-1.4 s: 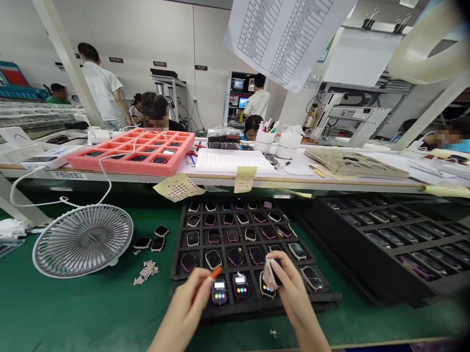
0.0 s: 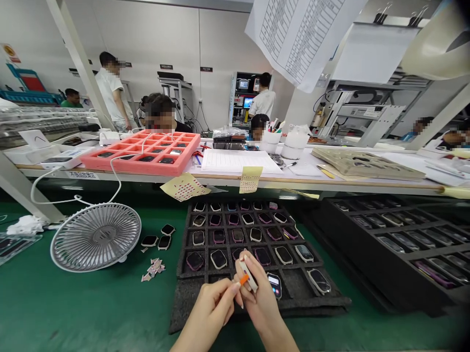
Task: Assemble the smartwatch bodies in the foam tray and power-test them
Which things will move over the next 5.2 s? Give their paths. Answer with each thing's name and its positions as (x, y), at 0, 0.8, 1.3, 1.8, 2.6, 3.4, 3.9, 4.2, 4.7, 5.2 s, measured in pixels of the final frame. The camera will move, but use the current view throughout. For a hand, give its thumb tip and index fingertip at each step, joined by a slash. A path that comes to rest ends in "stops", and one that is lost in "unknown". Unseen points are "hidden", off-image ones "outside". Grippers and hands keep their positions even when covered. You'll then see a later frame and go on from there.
orange pry stick: (242, 282) (241, 285) (240, 279) (175, 264) (169, 264) (216, 283) (218, 285) (235, 295) (237, 296) (242, 287)
silver smartwatch body: (249, 277) (250, 281) (248, 277) (279, 266) (298, 280) stops
silver smartwatch body: (274, 286) (274, 286) (274, 286) (274, 286) (270, 284) (272, 287) (272, 285) (269, 283) (254, 281) (252, 284)
left hand: (238, 281)/(237, 308) (239, 284)/(240, 312) (238, 278)/(236, 305) (187, 262)/(180, 278) (176, 261)/(176, 262) (223, 280)/(225, 287) (225, 282)/(227, 291) (243, 292)/(246, 306) (245, 290)/(249, 305) (242, 285)/(245, 309)
right hand: (245, 258)/(240, 263) (247, 260)/(241, 268) (244, 259)/(240, 267) (273, 257)/(273, 256) (263, 277)/(273, 282) (265, 277)/(268, 272) (259, 274)/(260, 267) (264, 257)/(254, 252) (249, 260)/(251, 243) (249, 261)/(245, 247)

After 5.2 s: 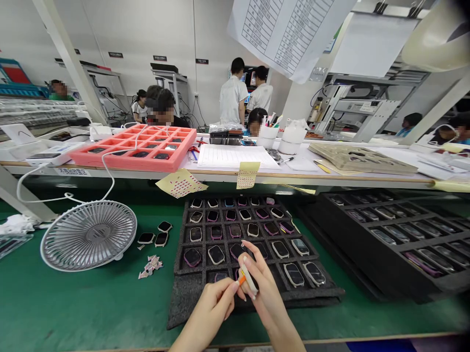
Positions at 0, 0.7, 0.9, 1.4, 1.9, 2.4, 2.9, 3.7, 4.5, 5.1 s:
orange pry stick: (239, 283) (242, 284) (242, 283) (243, 277) (231, 280) (148, 260) (153, 259) (239, 284) stops
silver smartwatch body: (249, 280) (251, 281) (251, 279) (249, 277) (247, 277) (269, 277) (270, 278) (273, 280) stops
left hand: (239, 281)/(243, 303) (242, 283)/(244, 308) (244, 282)/(245, 306) (242, 277)/(245, 301) (237, 275)/(230, 293) (157, 258)/(149, 274) (162, 257)/(160, 264) (236, 287)/(237, 310) (239, 284)/(238, 310) (238, 282)/(238, 309)
right hand: (246, 256)/(242, 243) (247, 257)/(246, 237) (246, 256)/(242, 238) (244, 257)/(237, 247) (243, 261)/(246, 251) (262, 268)/(257, 261) (240, 277)/(248, 274) (245, 258)/(242, 258) (237, 260)/(234, 263) (241, 257)/(241, 263)

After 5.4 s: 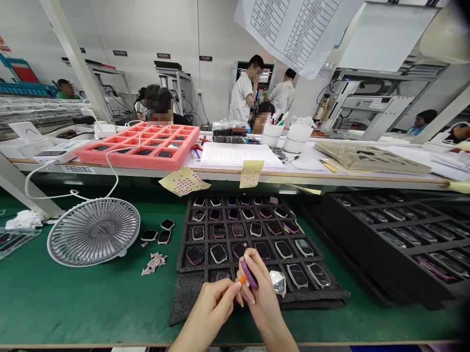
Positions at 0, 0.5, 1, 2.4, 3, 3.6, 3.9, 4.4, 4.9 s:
orange pry stick: (242, 281) (241, 278) (226, 276) (155, 263) (161, 265) (185, 273) (185, 274) (191, 275) (231, 280)
purple smartwatch body: (223, 277) (223, 277) (223, 277) (223, 277) (224, 284) (222, 284) (222, 287) (231, 271) (244, 269)
left hand: (239, 282)/(240, 308) (241, 280)/(239, 303) (239, 273)/(234, 287) (164, 260)/(161, 261) (170, 262)/(168, 261) (195, 269)/(196, 268) (196, 270)/(198, 270) (202, 272)/(203, 275) (230, 282)/(234, 300)
right hand: (245, 257)/(244, 261) (245, 258)/(239, 259) (238, 260)/(234, 261) (247, 279)/(244, 253) (218, 293)/(220, 286) (219, 282)/(219, 279) (218, 287)/(217, 284) (231, 263)/(227, 253) (242, 252)/(239, 254)

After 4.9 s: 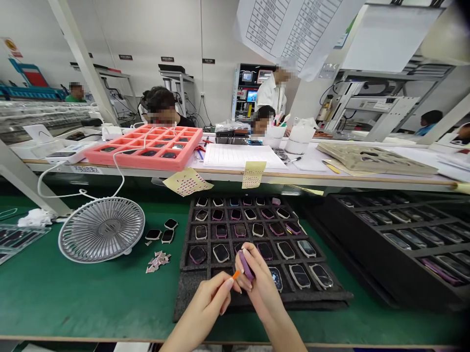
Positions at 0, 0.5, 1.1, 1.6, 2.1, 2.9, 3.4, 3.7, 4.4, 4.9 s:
orange pry stick: (234, 278) (239, 278) (240, 277) (191, 270) (162, 267) (167, 268) (180, 277) (179, 267) (201, 226) (190, 251)
purple smartwatch body: (246, 266) (248, 273) (245, 274) (249, 265) (221, 284) (223, 281) (223, 281) (223, 281) hidden hidden
black foam watch tray: (253, 248) (253, 248) (253, 248) (253, 248) (253, 248) (253, 248) (252, 248) (253, 248) (263, 206) (254, 198)
left hand: (232, 279)/(236, 297) (238, 279)/(239, 302) (238, 278)/(237, 302) (203, 266)/(196, 285) (165, 267)/(165, 265) (172, 266)/(172, 267) (188, 274)/(183, 273) (189, 263)/(187, 267) (207, 225)/(206, 224) (196, 247)/(198, 248)
right hand: (244, 250)/(242, 253) (243, 254)/(243, 261) (241, 257)/(236, 257) (248, 255)/(242, 256) (219, 278)/(211, 276) (249, 275)/(246, 273) (255, 308)/(258, 295) unknown

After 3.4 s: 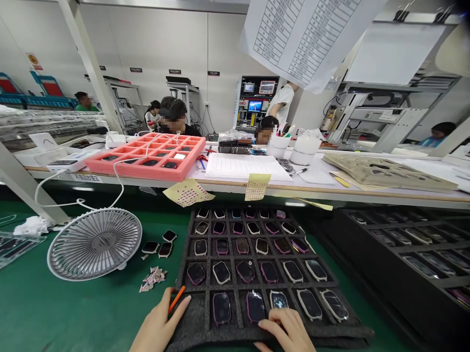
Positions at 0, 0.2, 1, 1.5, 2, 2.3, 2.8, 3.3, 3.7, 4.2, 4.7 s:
orange pry stick: (176, 299) (175, 289) (200, 242) (188, 269) (219, 324) (221, 348) (218, 344) (216, 336) stops
black foam watch tray: (256, 269) (257, 269) (267, 220) (258, 211) (260, 214) stops
left hand: (184, 297)/(179, 294) (186, 285)/(184, 288) (206, 242)/(206, 239) (194, 266)/(197, 266) (244, 336)/(242, 304) (255, 345)/(256, 330) (258, 343)/(250, 334) (257, 333)/(247, 322) (253, 328)/(242, 321) stops

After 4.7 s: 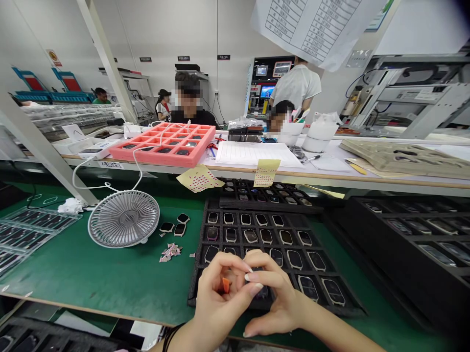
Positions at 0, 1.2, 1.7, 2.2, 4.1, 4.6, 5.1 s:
orange pry stick: (224, 286) (224, 285) (218, 282) hidden (155, 247) stops
black foam watch tray: (264, 249) (264, 249) (264, 249) hidden (249, 278) (252, 264) (247, 247)
left hand: (256, 282)/(244, 277) (256, 281)/(243, 278) (246, 271)/(232, 272) unknown
right hand: (251, 339)/(248, 278) (248, 341)/(248, 279) (252, 333)/(256, 272) (355, 256)/(360, 244) (367, 298)/(378, 290) unknown

